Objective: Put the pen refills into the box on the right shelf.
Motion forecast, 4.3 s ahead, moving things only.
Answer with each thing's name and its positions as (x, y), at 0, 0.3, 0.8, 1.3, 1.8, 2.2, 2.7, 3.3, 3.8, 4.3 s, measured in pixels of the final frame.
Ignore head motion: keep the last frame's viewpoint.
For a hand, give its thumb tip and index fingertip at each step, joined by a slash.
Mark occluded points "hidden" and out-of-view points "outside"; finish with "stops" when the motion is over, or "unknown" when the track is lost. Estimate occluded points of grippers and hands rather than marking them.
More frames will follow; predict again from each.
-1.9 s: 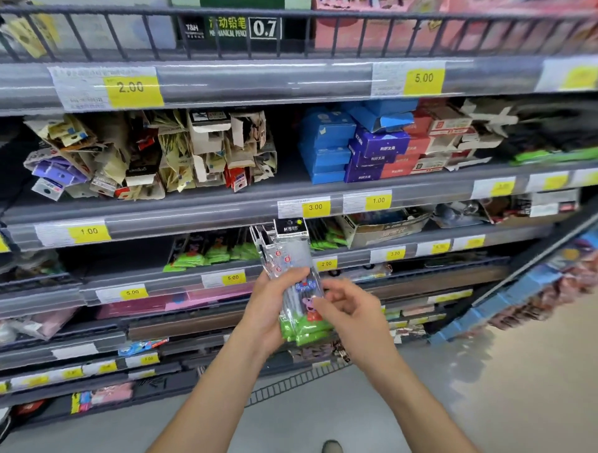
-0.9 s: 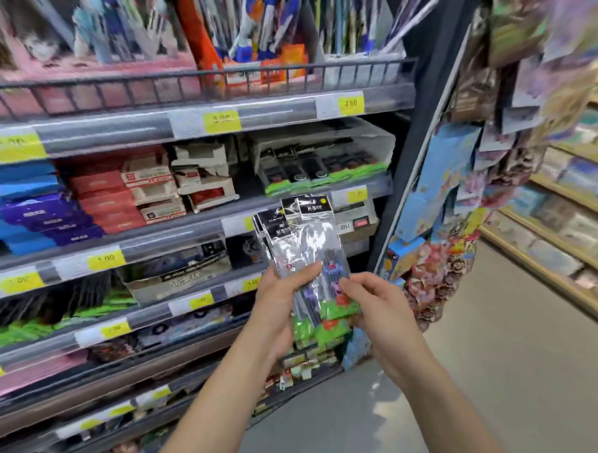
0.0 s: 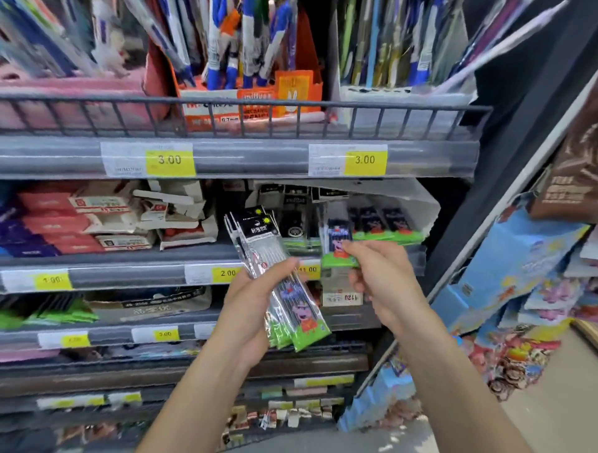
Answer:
bunch of pen refill packs: (278, 280) (280, 282) (294, 277) (295, 266) (302, 267) (297, 268) (295, 266) (303, 261) (308, 261) (319, 267)
Peppa Pig pen refill pack: (336, 234) (326, 218) stops
Peppa Pig pen refill pack: hidden hidden hidden hidden (331, 255) (363, 244) (349, 216) stops
Peppa Pig pen refill pack: hidden hidden hidden hidden hidden hidden hidden hidden (338, 246) (377, 248)
left hand: (301, 265)/(288, 260) (299, 266)/(288, 260) (308, 249)/(311, 259) (303, 256)/(314, 252) (316, 256)/(331, 255) (324, 254)/(318, 250) (315, 249)/(317, 249) (315, 239)/(323, 242) (335, 250)/(332, 243) (325, 253)/(336, 251)
right hand: (343, 244)/(340, 254) (335, 221)/(340, 242) (322, 240)/(319, 227) (333, 270)/(327, 264) (348, 274)/(343, 278) (370, 262)/(365, 268) (353, 216)/(359, 226) (366, 211)/(366, 224) (355, 269)/(356, 249) (392, 263)/(386, 252)

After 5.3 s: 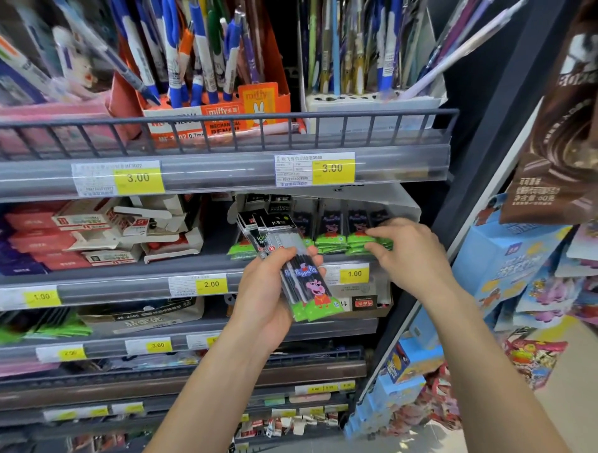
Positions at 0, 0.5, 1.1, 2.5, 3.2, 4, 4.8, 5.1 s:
bunch of pen refill packs: (293, 267) (310, 261) (313, 261) (314, 254) (311, 254) (311, 251) (317, 267) (321, 264)
Peppa Pig pen refill pack: hidden hidden (349, 256) (387, 225) (385, 222) (386, 221) (386, 221) hidden
black and green pen refill pack: hidden hidden hidden hidden hidden hidden (362, 269) (389, 229)
left hand: (295, 252)/(309, 252) (320, 241)/(321, 244) (338, 248)/(330, 245) (335, 244)/(335, 236) (328, 240)/(330, 238) (313, 247)/(331, 241) (321, 243)/(337, 263) (322, 248)/(333, 251)
right hand: (367, 242)/(365, 228) (366, 240)/(358, 227) (364, 275)/(367, 243) (393, 246)/(392, 236) (391, 245)/(386, 234) (338, 270)/(333, 242) (380, 301)/(377, 291) (400, 241)/(400, 238)

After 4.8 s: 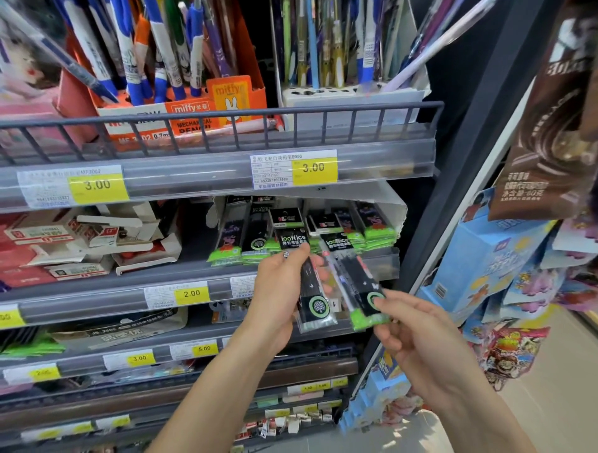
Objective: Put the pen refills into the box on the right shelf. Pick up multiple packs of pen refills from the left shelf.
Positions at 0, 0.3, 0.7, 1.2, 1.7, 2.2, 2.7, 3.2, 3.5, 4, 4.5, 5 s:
bunch of pen refill packs: (303, 271) (307, 268) (302, 263) (334, 238) (338, 227) (344, 222) (344, 222) (344, 222) hidden hidden hidden hidden
black and green pen refill pack: (349, 271) (376, 228) (376, 218) (376, 218) (376, 218) (376, 218) (376, 218) hidden hidden hidden hidden hidden
left hand: (306, 245)/(323, 266) (307, 251)/(319, 253) (306, 257)/(312, 252) (336, 225)/(319, 227) (344, 255)/(336, 232) (345, 237)/(340, 216) (323, 249)/(325, 234) (121, 362)/(125, 346) outside outside outside outside
right hand: (368, 305)/(365, 293) (387, 240)/(387, 236) (366, 245)/(362, 232) (352, 254)/(347, 247) (361, 251)/(358, 233) (369, 235)/(363, 221) (370, 239)/(360, 227) (206, 322)/(197, 318) (28, 388)/(26, 373) outside outside outside

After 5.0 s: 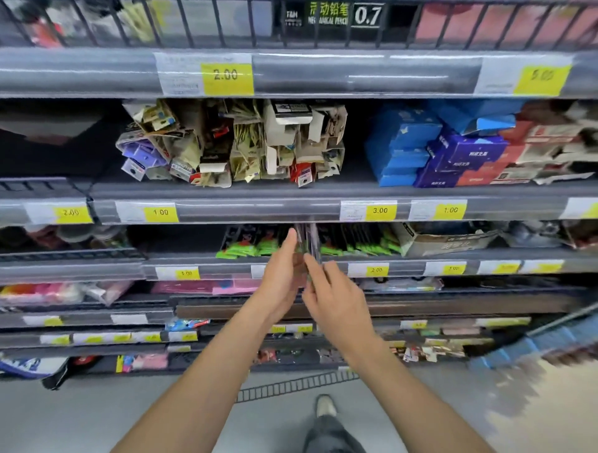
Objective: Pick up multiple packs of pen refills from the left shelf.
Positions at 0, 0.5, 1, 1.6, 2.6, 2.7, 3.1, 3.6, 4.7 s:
bunch of Peppa Pig pen refill packs: (308, 248) (272, 277) (274, 282) (281, 274) (271, 278) (275, 275) (279, 266) (253, 283) (283, 273)
left hand: (298, 233)/(320, 245) (278, 260)/(286, 266) (278, 268)/(285, 272) (288, 247)/(298, 257) (282, 265)/(285, 266) (283, 260)/(286, 262) (254, 239)/(295, 254) (268, 271)/(268, 270) (279, 252)/(305, 265)
right hand: (313, 281)/(313, 259) (310, 292)/(318, 271) (322, 253)/(327, 250) (303, 297)/(303, 285) (325, 239)/(325, 248) (331, 241)/(329, 248) (293, 306)/(288, 279) (293, 253)/(303, 228) (295, 304)/(292, 290)

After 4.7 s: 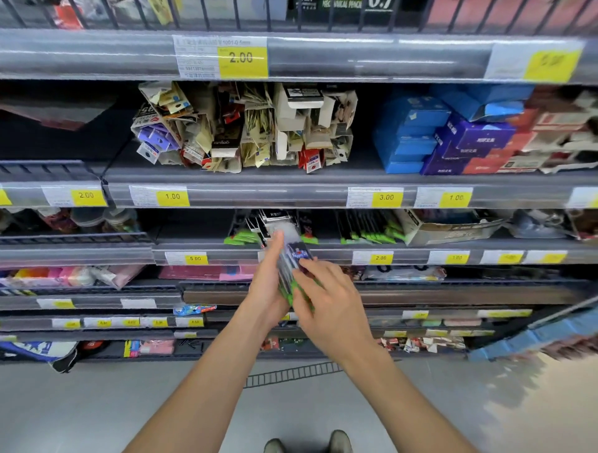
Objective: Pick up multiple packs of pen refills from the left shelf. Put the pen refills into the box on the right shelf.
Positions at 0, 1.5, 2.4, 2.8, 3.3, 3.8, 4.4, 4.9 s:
bunch of Peppa Pig pen refill packs: (290, 257) outside outside outside outside outside outside outside
left hand: (286, 236)/(311, 250) outside outside outside outside outside outside outside
right hand: (301, 286)/(298, 273) outside outside outside outside outside outside outside

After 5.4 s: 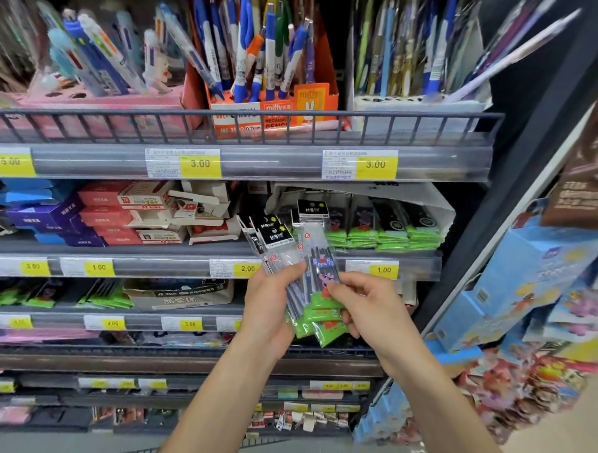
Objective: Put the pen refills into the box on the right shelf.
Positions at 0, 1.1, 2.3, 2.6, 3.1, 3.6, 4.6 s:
bunch of Peppa Pig pen refill packs: (292, 277) (282, 283) (312, 266) (315, 269) (302, 268) (302, 271) (333, 271)
Peppa Pig pen refill pack: (319, 257) (335, 220) (365, 221) hidden hidden hidden hidden
Peppa Pig pen refill pack: hidden hidden (350, 267) (371, 250) (365, 219) stops
left hand: (306, 268)/(308, 262) (294, 264)/(298, 261) (335, 264)/(333, 257) (331, 260)/(332, 255) (316, 255)/(321, 252) (317, 259)/(325, 257) (329, 260)/(345, 257)
right hand: (327, 279)/(319, 282) (330, 229)/(344, 214) (366, 285)/(363, 282) (383, 268)/(381, 271) (370, 216)/(376, 218) (363, 236)/(366, 220) (397, 245)/(388, 235)

